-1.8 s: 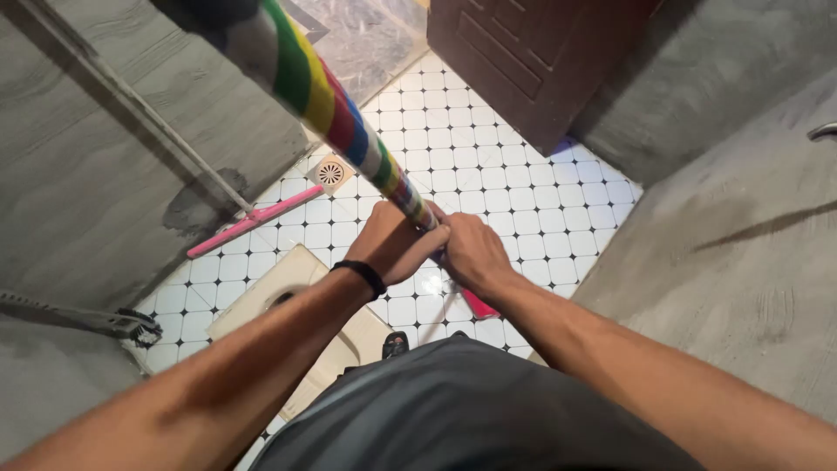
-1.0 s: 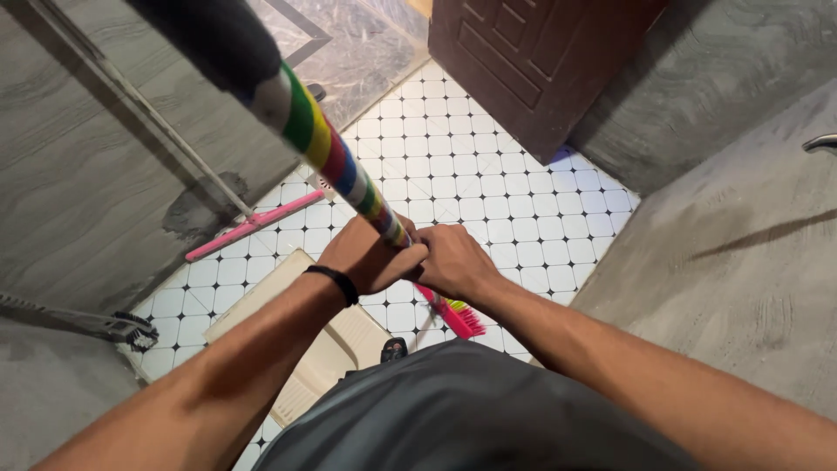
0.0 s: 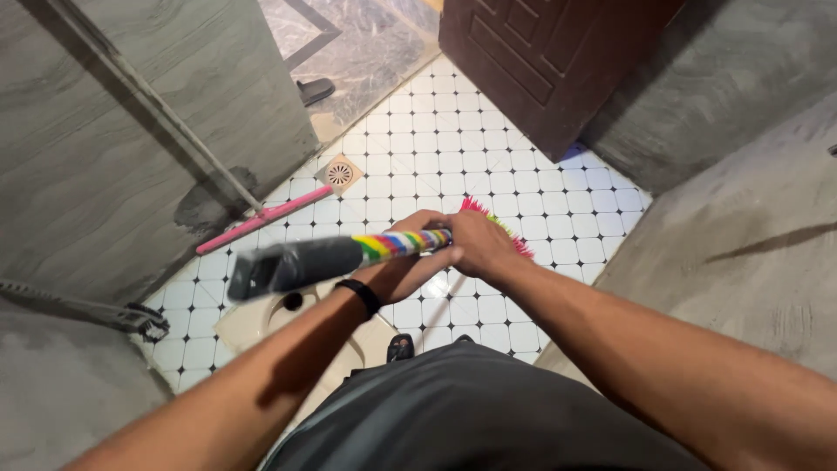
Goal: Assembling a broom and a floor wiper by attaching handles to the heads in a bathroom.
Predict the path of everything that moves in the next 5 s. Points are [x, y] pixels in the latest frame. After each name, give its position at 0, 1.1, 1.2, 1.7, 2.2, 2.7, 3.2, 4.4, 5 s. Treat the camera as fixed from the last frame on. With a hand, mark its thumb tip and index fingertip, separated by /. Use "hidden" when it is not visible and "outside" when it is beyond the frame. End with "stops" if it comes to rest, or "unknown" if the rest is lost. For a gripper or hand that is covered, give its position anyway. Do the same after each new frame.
pink broom with multicolored striped handle: [429, 239] [356, 286] [350, 290] [363, 286] [360, 278] [367, 268] [373, 259] [409, 241] [349, 263]
left hand: [458, 256]/[450, 228] [369, 279]/[362, 293] [363, 285]/[351, 300] [385, 281]/[378, 290] [389, 276]/[381, 286] [388, 256]/[383, 269] [389, 250]/[390, 255] [427, 224]/[433, 227] [373, 245]/[380, 250]
right hand: [445, 250]/[435, 233] [380, 291]/[389, 273] [370, 297]/[380, 276] [389, 289]/[394, 267] [379, 294]/[400, 280] [386, 281]/[396, 266] [390, 266]/[398, 252] [424, 237]/[432, 241] [369, 268]/[386, 256]

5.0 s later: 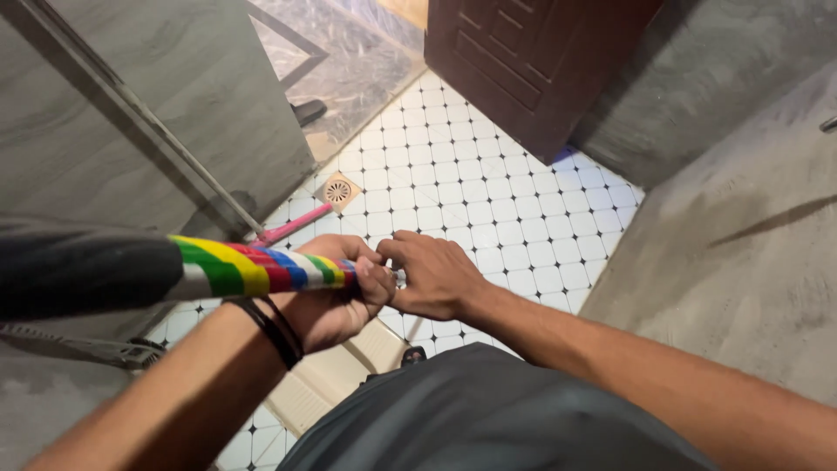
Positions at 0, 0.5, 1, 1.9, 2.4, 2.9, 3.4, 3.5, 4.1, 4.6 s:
pink broom with multicolored striped handle: [351, 273] [362, 257] [332, 259] [372, 263] [412, 275] [419, 249] [427, 250] [421, 253] [389, 289] [398, 251]
left hand: [374, 255]/[381, 260] [384, 240]/[388, 243] [361, 245]/[367, 254] [394, 253]/[393, 260] [449, 263]/[456, 258] [447, 233]/[454, 236] [454, 236]/[458, 240] [449, 240]/[454, 244] [421, 261]/[428, 274] [424, 231]/[428, 238]
right hand: [371, 278]/[387, 266] [388, 257]/[395, 244] [364, 267]/[373, 256] [397, 265]/[412, 245] [435, 275]/[444, 270] [431, 263]/[449, 266] [443, 246]/[449, 250] [439, 247]/[446, 256] [406, 292]/[429, 281] [419, 253]/[430, 246]

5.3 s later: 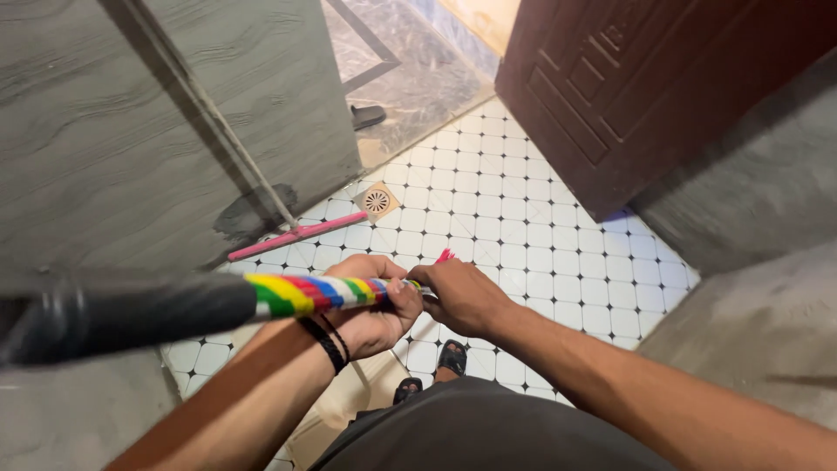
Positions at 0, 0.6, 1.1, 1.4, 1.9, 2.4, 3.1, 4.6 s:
pink broom with multicolored striped handle: [382, 289] [381, 252] [388, 231] [381, 238] [382, 236] [384, 271] [365, 254] [401, 226]
left hand: [403, 273]/[406, 279] [386, 227]/[383, 235] [388, 205]/[385, 209] [383, 212]/[380, 215] [410, 221]/[413, 227] [403, 258]/[411, 267] [389, 235]/[387, 245] [423, 214]/[424, 217]
right hand: [412, 300]/[411, 284] [394, 279]/[407, 275] [425, 261]/[414, 242] [413, 271]/[413, 259] [412, 244]/[417, 238] [420, 280]/[418, 261] [400, 285]/[401, 266] [425, 244]/[425, 232]

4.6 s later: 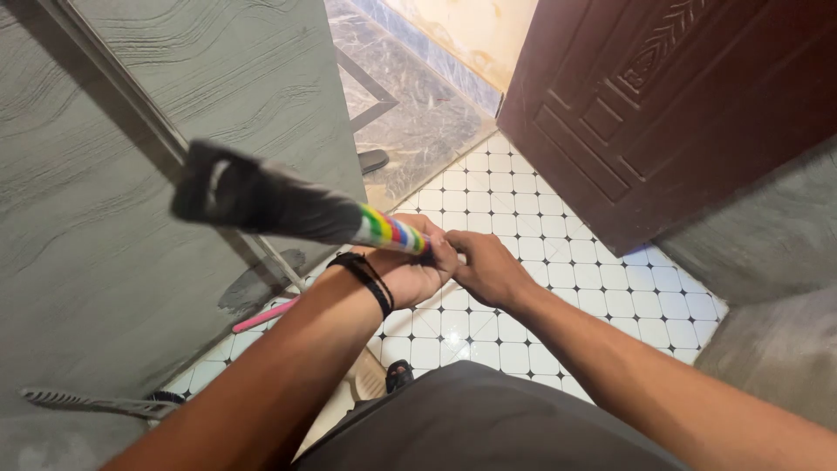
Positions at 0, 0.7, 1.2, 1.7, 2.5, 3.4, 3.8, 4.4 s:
pink broom with multicolored striped handle: [413, 242] [383, 263] [386, 273] [371, 268] [354, 258] stops
left hand: [435, 230]/[436, 232] [409, 249]/[408, 253] [410, 256]/[413, 264] [396, 255]/[393, 261] [368, 245]/[364, 240] [370, 242]/[355, 244] [382, 235]/[376, 231] [371, 243]/[359, 240]
right hand: [438, 259]/[437, 247] [408, 278]/[416, 265] [417, 285]/[414, 270] [398, 285]/[408, 272] [390, 280]/[384, 267] [372, 267]/[380, 256] [372, 253]/[387, 243] [395, 267]/[383, 256]

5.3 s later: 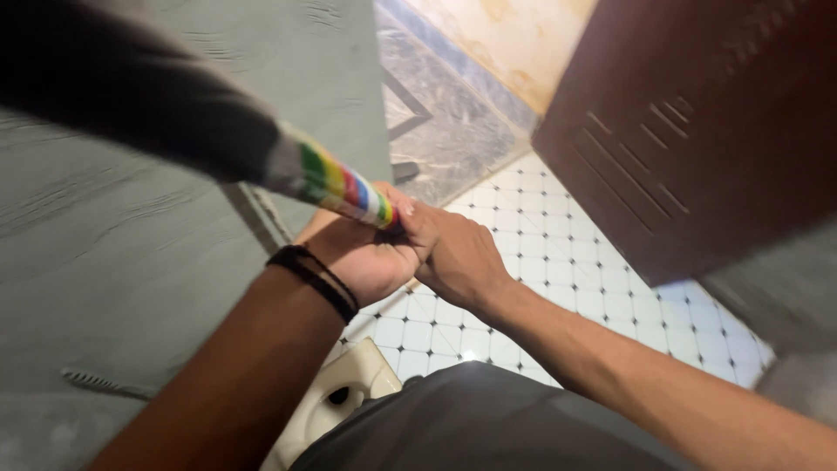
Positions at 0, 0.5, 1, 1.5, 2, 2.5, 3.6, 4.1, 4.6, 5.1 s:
pink broom with multicolored striped handle: [385, 216] [557, 239] [712, 284] [736, 316] [710, 402] [816, 391] [769, 426] [786, 443] [778, 431] [739, 439]
left hand: [403, 197]/[394, 202] [580, 216]/[580, 241] [711, 261]/[709, 292] [816, 382]/[712, 344] [735, 451]/[706, 435] outside/[807, 432] outside/[773, 467] outside outside outside
right hand: [401, 231]/[403, 227] [533, 257]/[559, 271] [684, 332]/[693, 322] [710, 375]/[715, 367] [677, 428]/[682, 421] [704, 417]/[711, 431] [718, 443]/[724, 436] outside [739, 441]/[732, 451] [683, 439]/[690, 452]

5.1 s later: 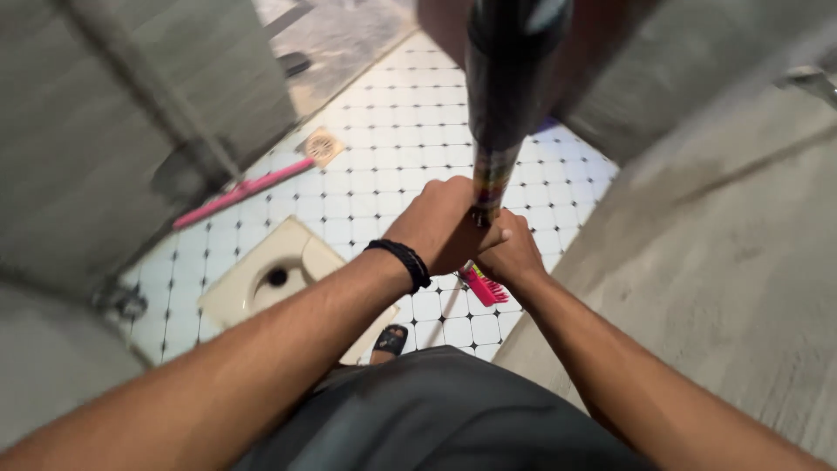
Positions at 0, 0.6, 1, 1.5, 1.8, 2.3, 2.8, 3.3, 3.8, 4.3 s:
pink broom with multicolored striped handle: [485, 209] [453, 194] [459, 203] [468, 176] [490, 212] [467, 217] [475, 189] [562, 263] [545, 242] [476, 190]
left hand: [503, 233]/[482, 220] [481, 214]/[455, 216] [471, 222]/[458, 203] [485, 200]/[472, 181] [519, 224]/[479, 231] [489, 229]/[449, 238] [500, 203]/[468, 214] [585, 291]/[543, 281] [563, 267]/[529, 265] [497, 210]/[463, 214]
right hand: [468, 233]/[478, 244] [462, 227]/[467, 238] [463, 227]/[469, 250] [454, 213]/[458, 212] [474, 236]/[473, 241] [445, 262]/[452, 250] [461, 231]/[480, 239] [540, 276]/[544, 279] [503, 289]/[516, 286] [452, 243]/[474, 242]

